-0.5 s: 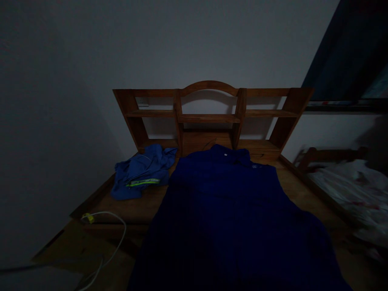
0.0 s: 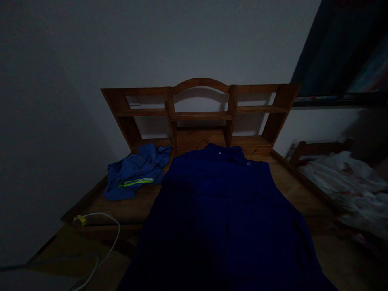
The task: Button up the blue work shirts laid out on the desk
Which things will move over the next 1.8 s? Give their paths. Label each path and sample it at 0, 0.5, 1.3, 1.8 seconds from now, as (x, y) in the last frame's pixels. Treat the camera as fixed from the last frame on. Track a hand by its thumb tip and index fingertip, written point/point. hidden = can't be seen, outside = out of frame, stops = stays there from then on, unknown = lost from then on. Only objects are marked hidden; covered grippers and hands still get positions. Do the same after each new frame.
dark navy blue work shirt: (221, 220) (232, 186) (224, 182) (226, 181)

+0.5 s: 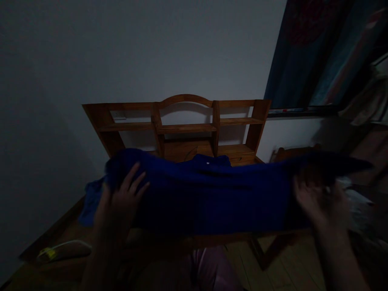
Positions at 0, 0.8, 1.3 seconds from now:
left hand: (111, 185)/(128, 168) (165, 159)/(171, 159) (209, 167)/(209, 161)
right hand: (332, 180)/(309, 169) (257, 164)/(250, 162) (224, 171)/(225, 165)

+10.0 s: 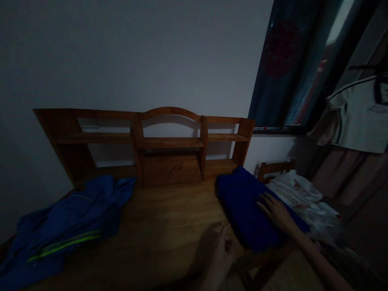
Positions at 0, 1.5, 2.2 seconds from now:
dark navy blue work shirt: (255, 209) (243, 209) (243, 209)
lighter blue work shirt with neon stripes: (72, 224) (110, 248) (140, 263)
left hand: (235, 243)/(231, 227) (147, 228)/(149, 209) (108, 270)/(113, 268)
right hand: (260, 206)/(260, 195) (211, 234)/(211, 213) (184, 256)/(184, 241)

